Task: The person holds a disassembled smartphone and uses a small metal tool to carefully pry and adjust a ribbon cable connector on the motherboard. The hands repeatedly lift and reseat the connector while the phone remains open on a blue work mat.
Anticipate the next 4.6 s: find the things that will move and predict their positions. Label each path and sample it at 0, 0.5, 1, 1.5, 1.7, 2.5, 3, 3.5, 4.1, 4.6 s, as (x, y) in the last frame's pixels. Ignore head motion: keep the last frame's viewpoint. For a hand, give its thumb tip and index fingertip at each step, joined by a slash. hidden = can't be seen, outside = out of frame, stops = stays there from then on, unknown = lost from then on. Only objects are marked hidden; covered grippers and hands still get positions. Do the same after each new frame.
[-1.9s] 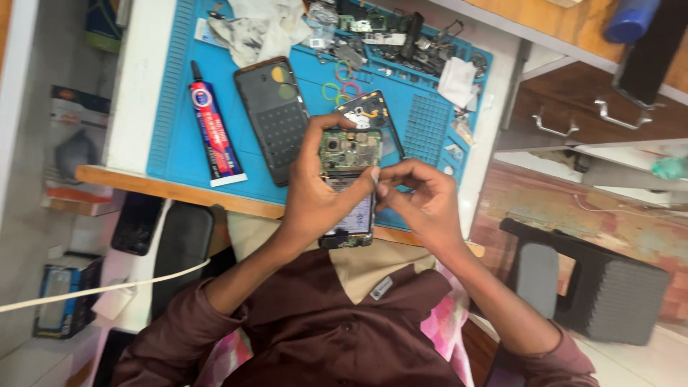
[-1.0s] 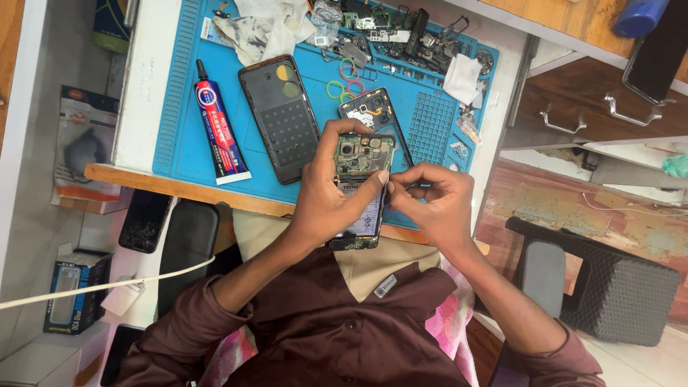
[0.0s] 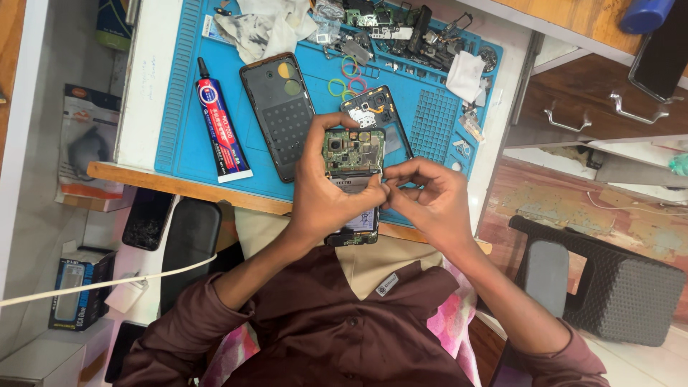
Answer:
left hand: (379, 178)/(354, 127) (385, 184)/(360, 137) (390, 188)/(368, 142) (370, 167)/(353, 116) (371, 175)/(351, 112) (381, 187)/(357, 118) (381, 187)/(360, 116) (382, 191)/(362, 118) (382, 188)/(360, 119) (382, 188)/(359, 123)
right hand: (389, 191)/(386, 174) (392, 183)/(389, 183) (394, 185)/(393, 183) (401, 183)/(391, 171) (401, 179)/(394, 155) (398, 185)/(395, 150) stops

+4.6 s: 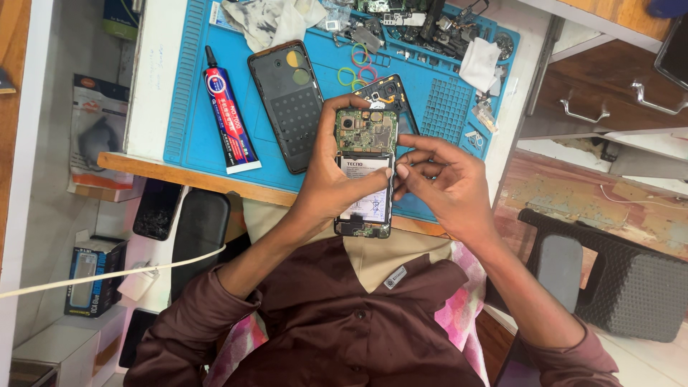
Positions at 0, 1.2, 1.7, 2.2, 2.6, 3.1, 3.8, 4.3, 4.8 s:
left hand: (389, 174)/(365, 106) (389, 189)/(364, 101) (389, 186)/(363, 92) (387, 183)/(362, 81) (393, 187)/(360, 76) (385, 177)/(345, 77) (387, 172)/(355, 78) (389, 173)/(355, 86) (390, 176)/(363, 89)
right hand: (402, 171)/(398, 137) (402, 170)/(400, 141) (403, 166)/(400, 138) (410, 160)/(409, 142) (406, 160)/(410, 131) (403, 180)/(397, 135) (403, 186)/(403, 130) (403, 186)/(404, 132) (399, 188)/(416, 112)

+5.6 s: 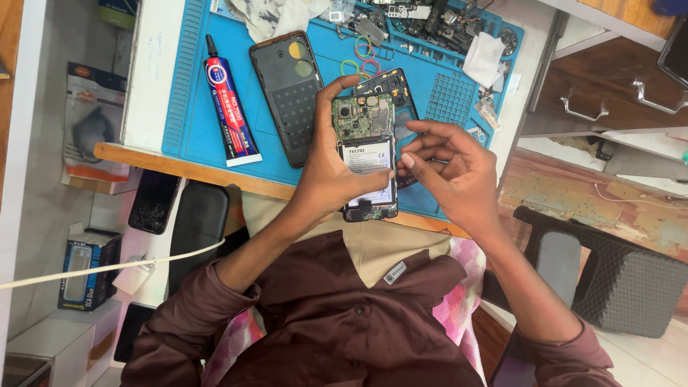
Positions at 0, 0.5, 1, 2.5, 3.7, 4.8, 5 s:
disassembled smartphone with exposed motherboard and battery: (365, 158) (364, 159) (361, 147) (370, 160) (371, 173) (373, 181) (377, 191)
left hand: (392, 174)/(355, 78) (392, 180)/(348, 67) (383, 158)/(334, 65) (398, 151)/(397, 104) (384, 163)/(391, 152) (390, 147)/(388, 95) (397, 158)/(402, 109)
right hand: (409, 160)/(412, 125) (403, 164)/(411, 119) (399, 174)/(395, 144) (407, 180)/(402, 158) (400, 185)/(395, 169) (403, 178)/(404, 180) (402, 179)/(399, 168)

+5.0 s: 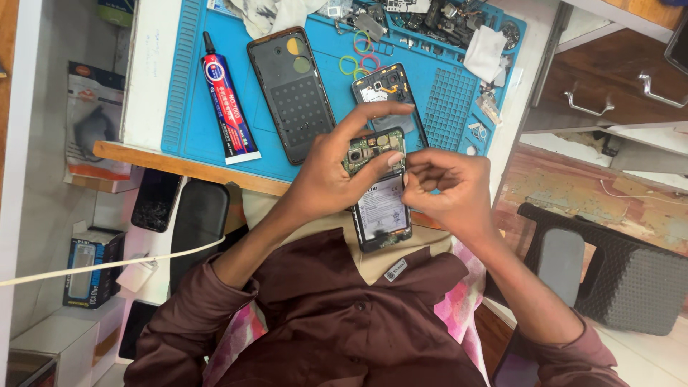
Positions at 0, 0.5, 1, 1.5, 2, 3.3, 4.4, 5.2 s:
left hand: (398, 156)/(403, 106) (395, 150)/(396, 140) (392, 147)/(388, 141) (394, 146)/(390, 140) (393, 147)/(391, 139) (398, 159)/(400, 145) (400, 160)/(402, 150) (392, 160)/(406, 126)
right hand: (404, 178)/(400, 167) (412, 171)/(403, 152) (410, 181)/(400, 153) (407, 184)/(397, 152) (406, 187)/(396, 151) (408, 183)/(403, 157) (411, 172)/(406, 166) (407, 171)/(404, 165)

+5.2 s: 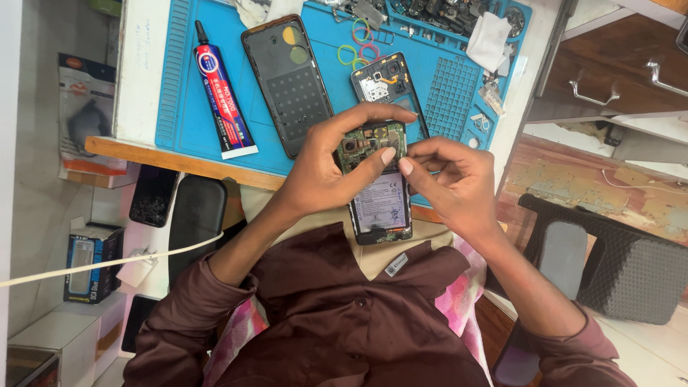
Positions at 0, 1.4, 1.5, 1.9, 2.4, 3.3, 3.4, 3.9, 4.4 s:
left hand: (390, 155)/(404, 118) (379, 156)/(399, 123) (380, 157)/(398, 123) (388, 157)/(400, 124) (390, 161)/(404, 125) (398, 179)/(414, 132) (398, 180)/(416, 137) (401, 191)/(423, 152) (401, 189)/(423, 145)
right hand: (406, 165)/(402, 159) (399, 167)/(392, 157) (399, 168)/(392, 157) (399, 166)/(392, 156) (400, 168)/(393, 156) (416, 172)/(415, 157) (415, 173)/(417, 158) (411, 178)/(418, 157) (411, 177)/(415, 160)

